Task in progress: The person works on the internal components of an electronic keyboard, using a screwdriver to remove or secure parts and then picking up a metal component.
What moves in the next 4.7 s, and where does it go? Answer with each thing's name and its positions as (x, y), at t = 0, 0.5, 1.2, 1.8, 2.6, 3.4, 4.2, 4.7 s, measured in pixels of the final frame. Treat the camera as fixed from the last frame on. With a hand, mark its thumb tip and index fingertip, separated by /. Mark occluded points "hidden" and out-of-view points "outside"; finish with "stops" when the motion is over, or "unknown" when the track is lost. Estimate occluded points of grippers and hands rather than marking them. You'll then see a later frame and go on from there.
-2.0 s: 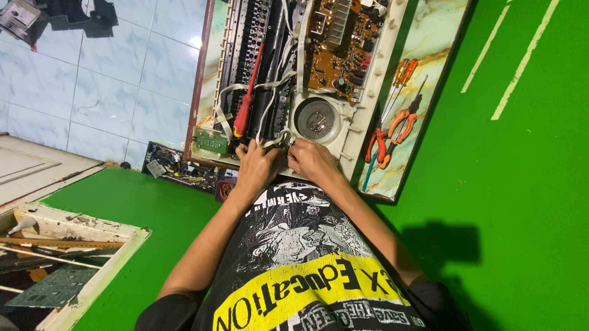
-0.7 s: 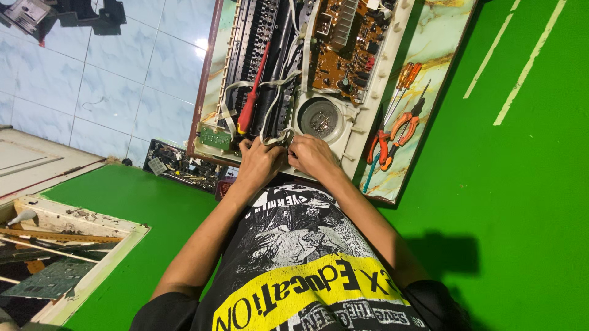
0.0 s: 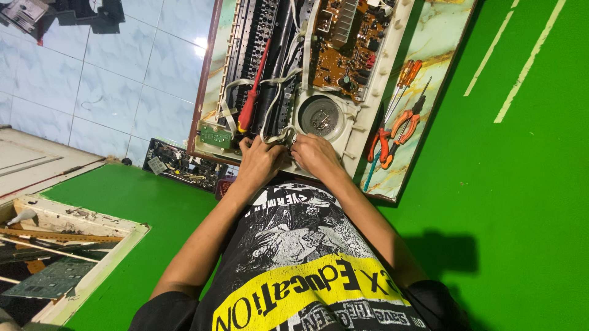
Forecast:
left hand: (284, 159)/(283, 149) (283, 159)/(283, 149) (285, 160)/(284, 149) (284, 161)/(283, 149) (282, 161)/(284, 149) (282, 161)/(284, 148) (284, 158)/(282, 150) (258, 117)/(256, 109)
right hand: (295, 154)/(295, 151) (294, 154)/(294, 152) (292, 156)/(293, 151) (293, 156)/(294, 151) (295, 151)/(295, 150) (296, 151)/(294, 149) (297, 147)/(299, 145) (276, 118)/(278, 110)

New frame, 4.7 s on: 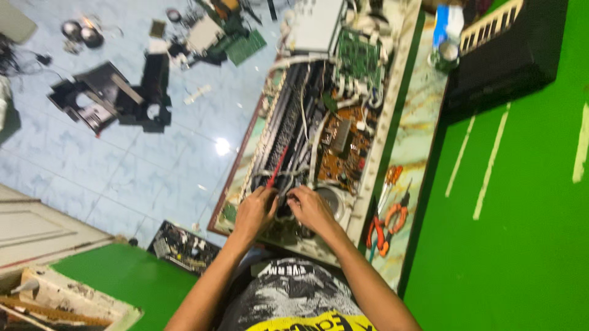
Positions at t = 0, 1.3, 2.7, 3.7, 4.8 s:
red screwdriver with yellow cap: (272, 180) (281, 194) (318, 230) (313, 229) (309, 233)
left hand: (276, 199)/(275, 193) (281, 198)/(276, 190) (310, 241)/(317, 229) (307, 239)/(312, 227) (307, 242)/(311, 230)
right hand: (290, 201)/(291, 195) (278, 222)/(282, 199) (317, 240)/(321, 227) (312, 239)/(315, 225) (314, 246)/(310, 227)

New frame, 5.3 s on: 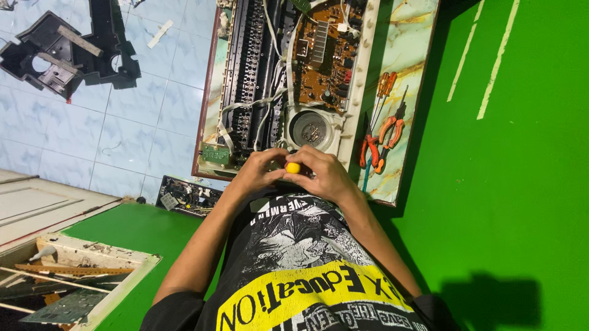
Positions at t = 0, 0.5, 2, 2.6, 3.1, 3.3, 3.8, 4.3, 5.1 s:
right hand: (284, 177)/(288, 165) (289, 179)/(290, 162) (290, 173)/(283, 160) (296, 171)/(285, 160) (290, 180)/(285, 170) (289, 181)/(287, 166) (295, 170)/(285, 160) (287, 179)/(284, 167) (288, 178)/(283, 166)

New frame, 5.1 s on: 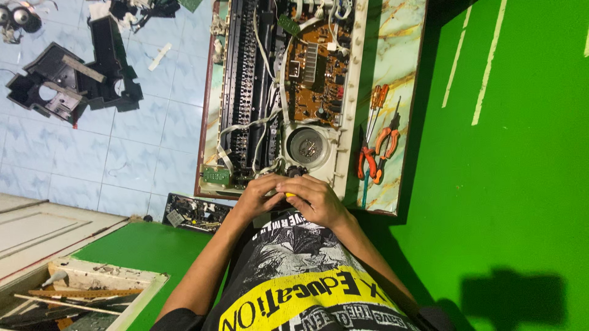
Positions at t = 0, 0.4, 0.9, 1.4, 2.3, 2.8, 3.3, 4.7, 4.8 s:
right hand: (284, 200)/(279, 189) (283, 194)/(291, 180) (285, 198)/(278, 183) (281, 204)/(290, 188) (280, 204)/(275, 191) (277, 200)/(273, 184) (279, 195)/(273, 185) (280, 200)/(276, 191) (279, 202)/(279, 187)

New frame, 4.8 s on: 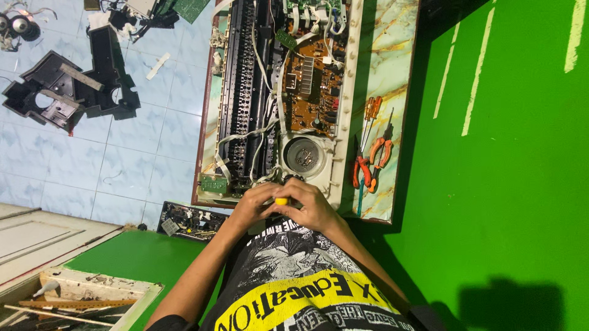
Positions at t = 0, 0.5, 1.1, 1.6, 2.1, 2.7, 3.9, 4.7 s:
red screwdriver with yellow cap: (282, 200) (286, 199) (290, 200) (283, 202) (284, 197) (286, 200) (301, 202) (267, 155)
left hand: (282, 208)/(282, 192) (282, 202)/(283, 189) (284, 202)/(286, 191) (276, 204)/(280, 192) (281, 203)/(283, 187) (279, 203)/(283, 188) (290, 205)/(300, 189) (256, 162)/(259, 148)
right hand: (276, 211)/(277, 196) (277, 210)/(283, 191) (288, 205)/(284, 196) (279, 211)/(279, 197) (277, 205)/(284, 192) (285, 206)/(281, 194) (301, 212)/(304, 197) (260, 165)/(263, 153)

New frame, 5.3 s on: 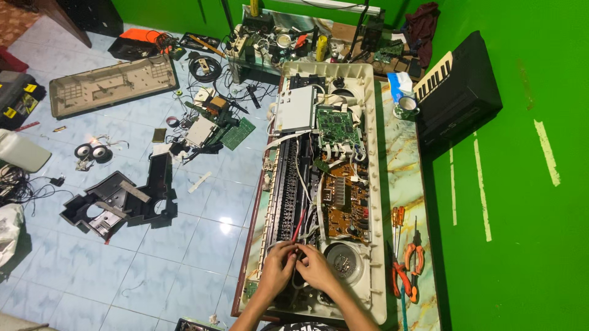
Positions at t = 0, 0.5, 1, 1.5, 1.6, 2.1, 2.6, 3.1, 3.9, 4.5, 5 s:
clear round dish of screws: (342, 261) (342, 261) (349, 255) (345, 256) (345, 255) (346, 260) (327, 283) (308, 298) stops
left hand: (293, 256)/(294, 246) (329, 248)/(331, 233) (341, 263)/(348, 242) (329, 260)/(332, 241) (329, 261)/(333, 241) (338, 254)/(335, 245) (317, 276)/(315, 267) (297, 292)/(294, 285) stops
right hand: (297, 262)/(298, 245) (333, 254)/(336, 234) (356, 264)/(360, 251) (355, 267)/(364, 250) (355, 270)/(363, 253) (357, 265)/(362, 246) (357, 288)/(350, 278) (341, 301)/(333, 280) (338, 298)/(334, 282) (338, 299)/(335, 284) (343, 296)/(337, 280)

